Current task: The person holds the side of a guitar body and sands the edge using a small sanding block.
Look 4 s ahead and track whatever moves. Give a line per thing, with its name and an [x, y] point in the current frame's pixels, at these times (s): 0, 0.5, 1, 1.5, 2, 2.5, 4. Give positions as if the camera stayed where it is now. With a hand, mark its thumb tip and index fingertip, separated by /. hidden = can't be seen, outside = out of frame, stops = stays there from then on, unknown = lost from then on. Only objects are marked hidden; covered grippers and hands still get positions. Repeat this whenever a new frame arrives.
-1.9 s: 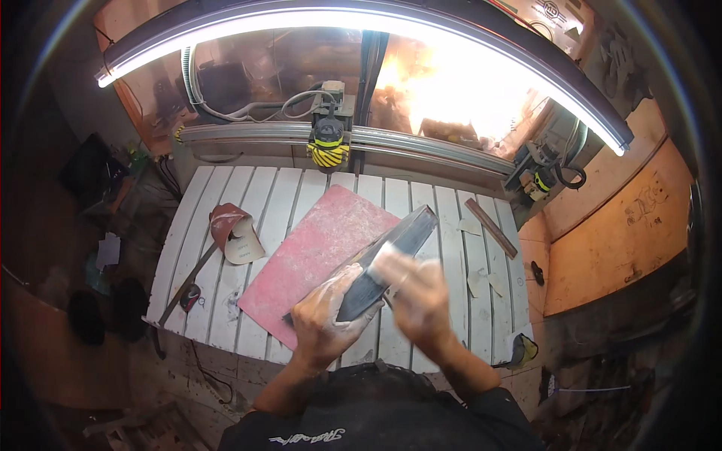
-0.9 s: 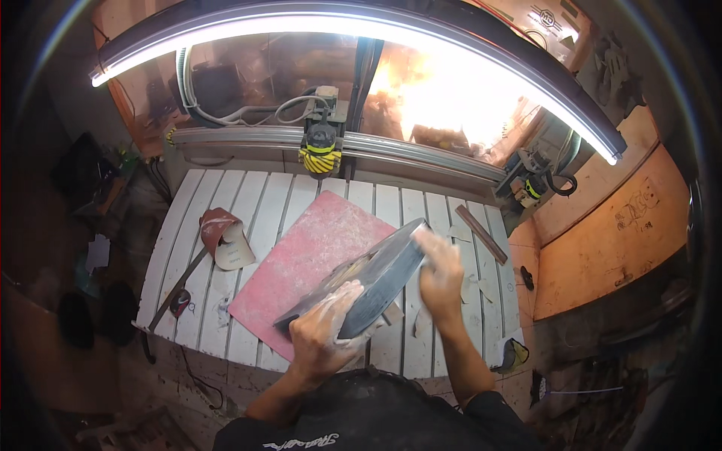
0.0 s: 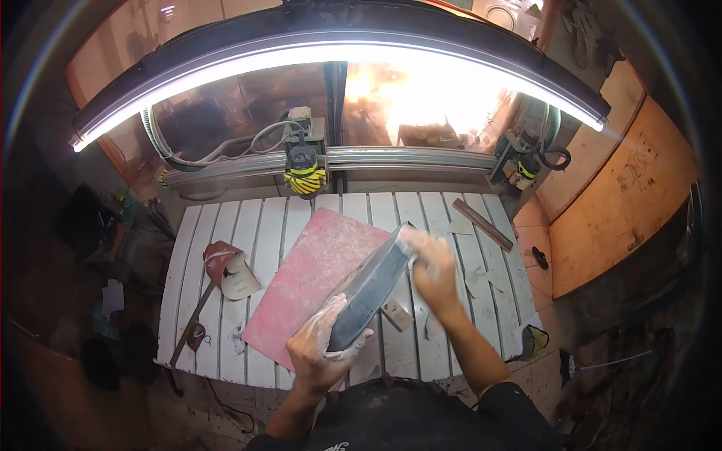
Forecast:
dark gray guitar body: [363, 293] [365, 288] [364, 292] [364, 288] [357, 280] [361, 281] [343, 266]
small white sanding pad: [405, 239] [395, 241] [380, 269] [406, 239] [361, 296] [404, 240] [413, 221]
left hand: [366, 333]/[341, 301] [364, 331]/[337, 304] [362, 332]/[336, 302] [359, 328]/[334, 297] [352, 326]/[323, 294] [353, 325]/[325, 293] [319, 293]/[293, 267]
right hand: [418, 265]/[397, 242] [412, 263]/[390, 244] [409, 275]/[388, 256] [414, 270]/[393, 249] [390, 300]/[368, 286] [414, 263]/[398, 242] [417, 238]/[405, 210]

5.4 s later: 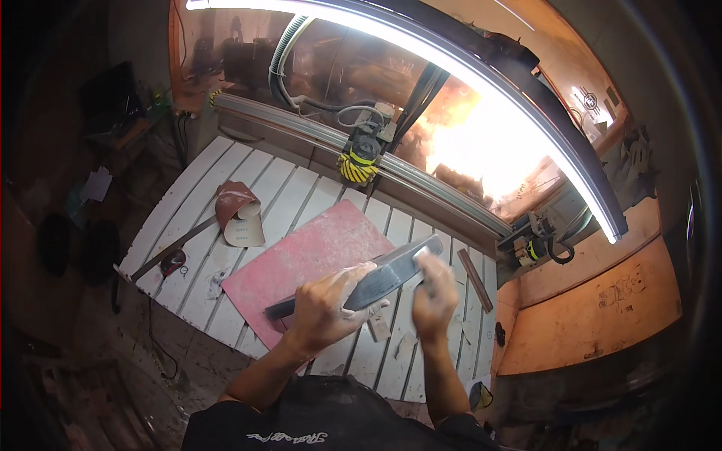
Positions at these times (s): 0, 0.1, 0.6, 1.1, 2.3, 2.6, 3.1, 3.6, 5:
small white sanding pad: [422, 256] [407, 276] [445, 258] [412, 291] [440, 252] [444, 249] [382, 282] [438, 246] [428, 262]
left hand: [383, 305]/[369, 269] [382, 307]/[368, 270] [386, 317]/[376, 279] [382, 321]/[373, 285] [371, 310]/[364, 273] [373, 315]/[366, 276] [366, 310]/[359, 272] [364, 302]/[354, 264] [369, 309]/[362, 271]
right hand: [433, 286]/[425, 258] [427, 293]/[416, 266] [436, 281]/[435, 261] [425, 300]/[421, 280] [433, 278]/[436, 252] [435, 275]/[436, 250] [404, 291]/[401, 267] [421, 271]/[425, 245] [413, 293]/[412, 266]

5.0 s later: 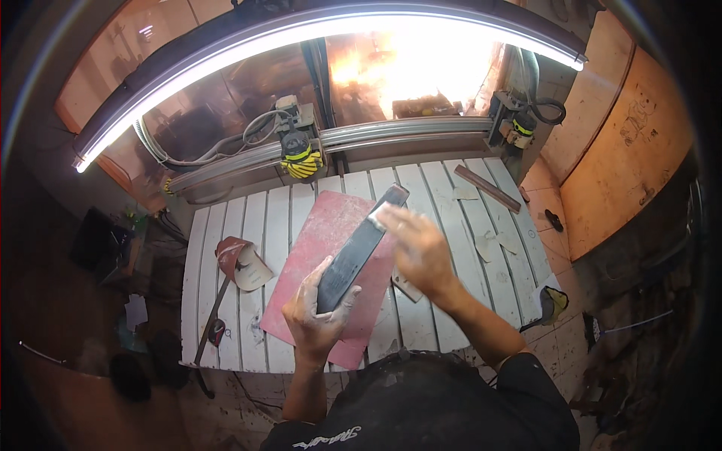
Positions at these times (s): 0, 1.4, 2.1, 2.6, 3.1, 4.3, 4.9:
dark gray guitar body: [357, 250] [338, 254] [333, 248] [304, 258] [318, 237] [347, 230] [368, 240]
small white sanding pad: [382, 215] [300, 192] [373, 155] [340, 162] [339, 158] [370, 163] [396, 198]
left hand: [354, 291]/[324, 262] [325, 289]/[300, 271] [303, 276]/[274, 265] [369, 219]/[336, 185] [302, 263]/[250, 256] [334, 256]/[294, 233] [368, 264]/[342, 238]
right hand: [389, 252]/[365, 231] [318, 212]/[299, 192] [375, 163]/[367, 157] [354, 165]/[341, 157] [350, 160]/[338, 154] [381, 166]/[366, 160] [416, 221]/[396, 194]

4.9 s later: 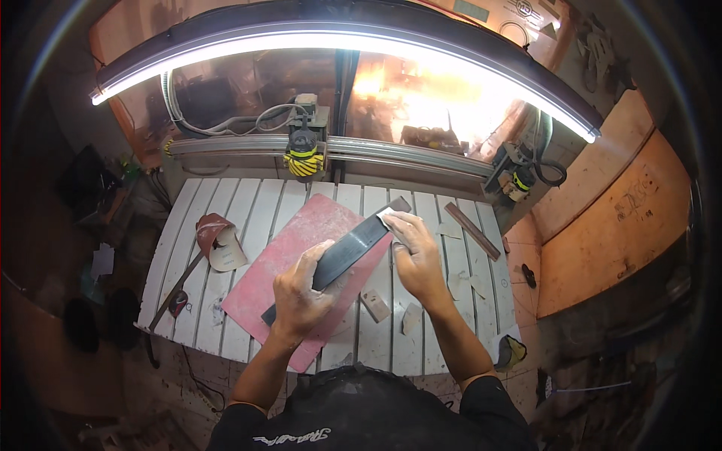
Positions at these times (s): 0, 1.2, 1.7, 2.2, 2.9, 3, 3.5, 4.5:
dark gray guitar body: [352, 250] [339, 244] [336, 253] [337, 246] [332, 251] [329, 251] [330, 255] [338, 250]
small white sanding pad: [388, 218] [330, 252] [349, 227] [323, 277] [344, 237] [340, 234] [340, 233] [361, 216]
left hand: [346, 272]/[329, 242] [330, 283]/[313, 245] [336, 286]/[314, 247] [336, 286]/[315, 248] [336, 284]/[312, 245] [335, 284]/[310, 244] [333, 283]/[313, 246] [334, 283]/[315, 247]
right hand: [401, 244]/[389, 215] [343, 283]/[319, 269] [357, 260]/[333, 245] [352, 279]/[324, 269] [353, 267]/[331, 248] [351, 268]/[327, 251] [359, 253]/[335, 233] [370, 246]/[348, 227]

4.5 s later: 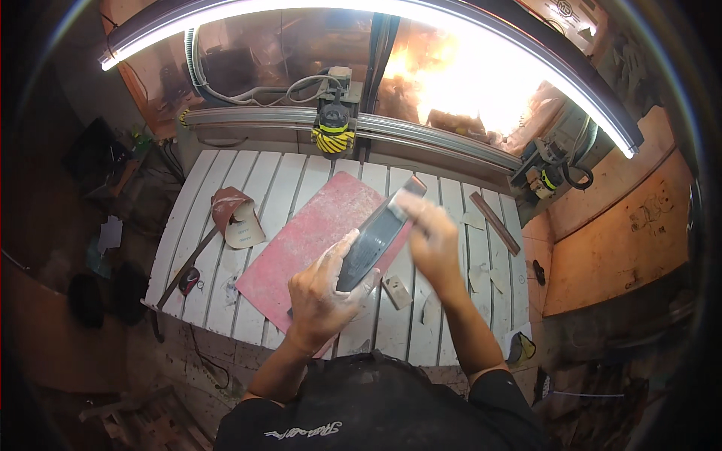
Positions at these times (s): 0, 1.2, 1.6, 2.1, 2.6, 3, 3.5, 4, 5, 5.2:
dark gray guitar body: [376, 238] [368, 234] [375, 228] [369, 224] [373, 254] [359, 230] [335, 220] [336, 221] [338, 224] [324, 245]
small white sanding pad: [400, 203] [383, 212] [360, 248] [430, 191] [418, 180] [401, 177] [374, 157] [377, 157] [384, 159] [400, 186]
left hand: [367, 273]/[351, 233] [361, 274]/[345, 233] [359, 276]/[342, 235] [352, 258]/[337, 220] [357, 278]/[354, 238] [345, 240]/[323, 203] [327, 230]/[285, 193] [320, 230]/[263, 200] [313, 224]/[279, 209] [348, 253]/[305, 229]
right hand: [406, 235]/[387, 213] [395, 249]/[375, 227] [383, 262]/[357, 248] [434, 212]/[429, 187] [424, 203]/[419, 177] [408, 195]/[403, 172] [381, 172]/[376, 153] unknown

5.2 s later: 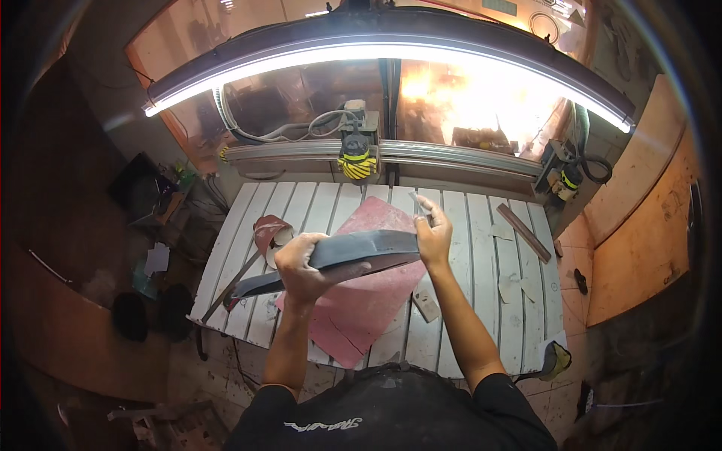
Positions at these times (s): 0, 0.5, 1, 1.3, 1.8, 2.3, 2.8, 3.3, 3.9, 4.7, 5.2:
dark gray guitar body: [347, 258] [338, 279] [339, 278] [333, 277] [334, 275] [334, 275] [335, 279] [334, 281] [329, 281] [330, 280] [336, 281]
small white sanding pad: [417, 203] [419, 240] [409, 256] [404, 263] [402, 262] [402, 254] [413, 252] [413, 250] [399, 257] [400, 257] [415, 254]
left hand: [365, 262]/[326, 243] [396, 270]/[373, 249] [396, 268]/[376, 249] [393, 271]/[377, 255] [394, 268]/[376, 250] [395, 268]/[375, 248] [396, 268]/[375, 249] [399, 270]/[379, 255] [392, 267]/[377, 251] [394, 270]/[377, 253] [397, 274]/[376, 255]
right hand: [414, 219]/[411, 200] [420, 248]/[419, 238] [417, 279]/[413, 253] [410, 283]/[401, 256] [409, 282]/[401, 256] [408, 279]/[399, 252] [411, 275]/[407, 247] [413, 276]/[405, 250] [408, 279]/[397, 254] [405, 283]/[394, 258] [413, 282]/[404, 255]

